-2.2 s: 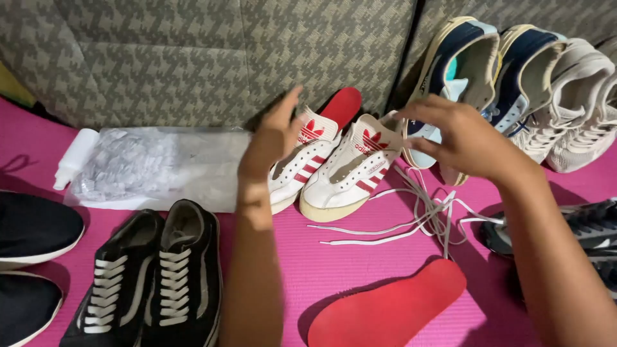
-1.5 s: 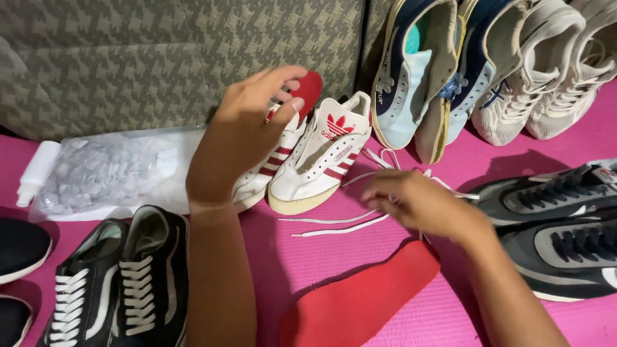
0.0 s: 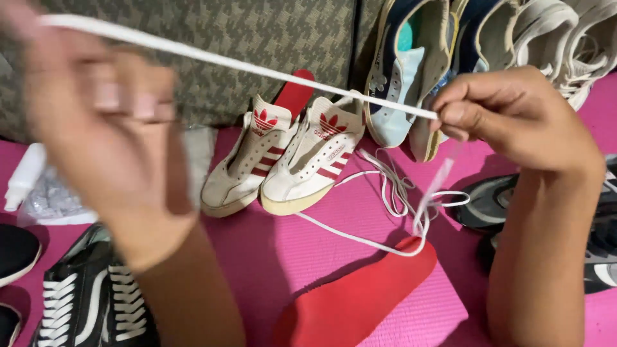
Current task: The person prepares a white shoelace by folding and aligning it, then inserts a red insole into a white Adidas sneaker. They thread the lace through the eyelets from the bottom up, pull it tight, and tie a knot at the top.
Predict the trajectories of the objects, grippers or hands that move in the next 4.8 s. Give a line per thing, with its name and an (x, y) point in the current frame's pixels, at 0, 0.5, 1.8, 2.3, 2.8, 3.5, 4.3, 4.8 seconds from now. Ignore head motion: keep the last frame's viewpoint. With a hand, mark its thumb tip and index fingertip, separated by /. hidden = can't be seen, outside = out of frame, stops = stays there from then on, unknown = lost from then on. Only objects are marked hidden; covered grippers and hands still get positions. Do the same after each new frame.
white shoelace: (289, 79) (380, 118) (238, 111) (268, 122) (402, 203) (416, 184) (413, 156) (415, 154)
left hand: (47, 55)/(72, 55) (57, 119)/(73, 124) unknown
right hand: (444, 121)/(432, 126) (453, 82)/(447, 100) (454, 106)/(451, 124) (532, 93)/(520, 102) unknown

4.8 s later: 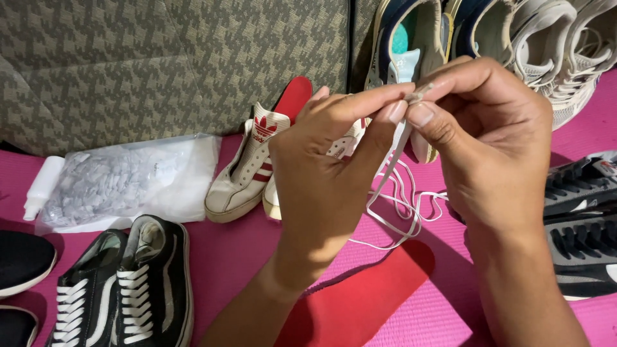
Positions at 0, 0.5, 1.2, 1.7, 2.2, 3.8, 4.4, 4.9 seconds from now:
white shoelace: (393, 162) (423, 98) (391, 161) (387, 181) (390, 190) (284, 118) (304, 155) (388, 211)
left hand: (404, 120)/(401, 90) (414, 132)/(415, 99) (393, 111)/(393, 93) (391, 117)/(401, 99) (396, 141)/(400, 113) unknown
right hand: (411, 113)/(426, 99) (412, 105)/(427, 94) (394, 110)/(404, 105) (403, 118)/(380, 123) (417, 138)/(390, 150) (574, 86)/(561, 105) (589, 50)/(561, 57) (468, 166)/(452, 165)

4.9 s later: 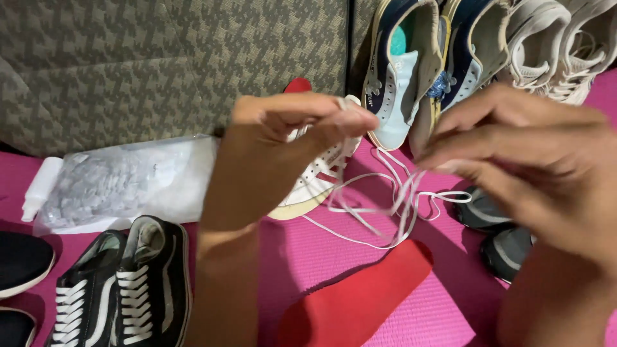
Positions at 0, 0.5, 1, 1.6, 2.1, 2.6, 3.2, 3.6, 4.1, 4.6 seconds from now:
white shoelace: (371, 207) (393, 192) (392, 197) (389, 193) (393, 192) (394, 197) (388, 194) (414, 99) (309, 65) (251, 116)
left hand: (347, 128)/(357, 122) (386, 172)/(400, 161) (388, 183)/(395, 177) (386, 178)/(393, 177) (386, 175)/(399, 164) (389, 187)/(395, 183) (403, 168)/(414, 179) (376, 126)/(384, 151) (203, 65)/(255, 107) (126, 92)/(189, 96)
right hand: (450, 161)/(434, 161) (415, 170)/(411, 153) (406, 174)/(403, 161) (402, 164)/(410, 150) (408, 158)/(417, 142) (405, 176)/(402, 159) (423, 157)/(420, 152) (502, 55)/(532, 73) (420, 96)/(451, 90) (327, 151)/(343, 140)

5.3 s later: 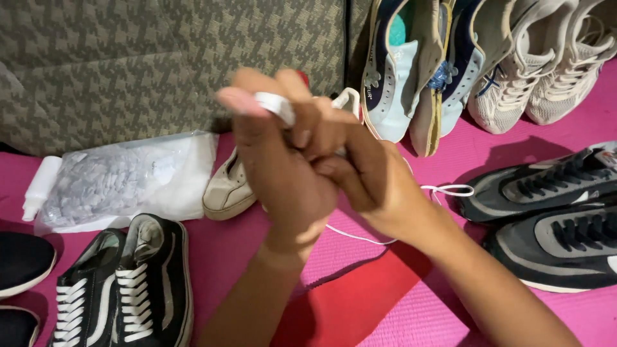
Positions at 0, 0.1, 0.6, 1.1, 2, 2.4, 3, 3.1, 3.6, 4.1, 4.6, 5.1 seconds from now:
white shoelace: (277, 108) (261, 103) (273, 131) (274, 131) (290, 84) (283, 101) (291, 121) (290, 122) (291, 113) stops
white shoelace: (429, 193) (429, 193) (429, 193) (429, 193) (429, 193) (429, 193) (429, 193) (429, 193) (429, 193) (365, 219) (405, 195) (388, 185)
left hand: (250, 104)/(292, 133) (226, 98)/(276, 121) (193, 83)/(228, 131) (181, 94)/(221, 115) outside outside outside outside outside outside (42, 110)/(111, 117) (187, 75)/(211, 87)
right hand: (317, 168)/(318, 156) (317, 162)/(315, 141) (335, 140)/(326, 127) (339, 132)/(330, 118) (315, 50)/(313, 48) (296, 77)/(294, 74) (291, 115)/(284, 115) (295, 118)/(287, 117) (305, 97)/(298, 89) (359, 182)/(348, 171) (360, 250)/(363, 246) (399, 190)/(392, 158)

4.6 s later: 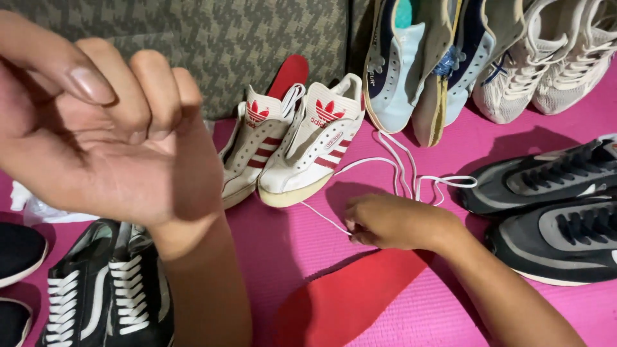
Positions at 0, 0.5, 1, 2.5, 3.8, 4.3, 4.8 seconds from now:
white shoelace: (410, 185) (397, 174) (419, 196) stops
white Adidas sneaker with red stripes: (310, 145) (310, 145) (308, 146) (313, 217) stops
white Adidas sneaker with red stripes: (254, 145) (254, 145) (254, 145) (263, 140) (295, 119) (284, 125) (284, 125)
left hand: (10, 89)/(91, 98) (176, 53)/(202, 66) (221, 45)/(234, 74) (255, 175)/(241, 123) (267, 163)/(258, 113) (326, 109)/(318, 15) (336, 190)/(319, 120)
right hand: (361, 241)/(365, 237) (403, 179)/(395, 146) (324, 179)/(295, 156) (381, 210)/(375, 190) (383, 226)/(370, 200) (378, 266)/(364, 241) (393, 294)/(364, 254)

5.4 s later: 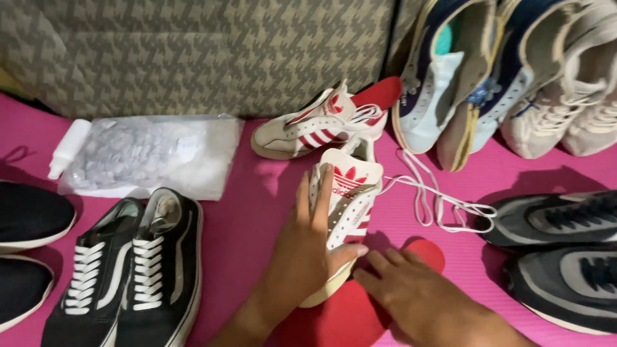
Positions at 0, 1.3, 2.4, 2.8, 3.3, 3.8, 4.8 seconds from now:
white Adidas sneaker with red stripes: (339, 217) (335, 245) (344, 229) (343, 222) (339, 221) (321, 208) (316, 229)
red insole: (359, 301) (398, 249) (411, 235) (411, 233) (416, 238) (414, 233) (397, 233)
left hand: (360, 250)/(326, 171) (334, 229)/(319, 164) (309, 311)/(315, 258) (314, 290)/(328, 249) (316, 288)/(327, 270) (295, 263)/(303, 252) (315, 262)/(313, 260)
right hand: (398, 315)/(359, 275) (376, 196)/(368, 198) (445, 253)/(405, 206) (430, 259)/(407, 216) (456, 238)/(409, 195) (454, 248)/(405, 210) (361, 257)/(339, 226)

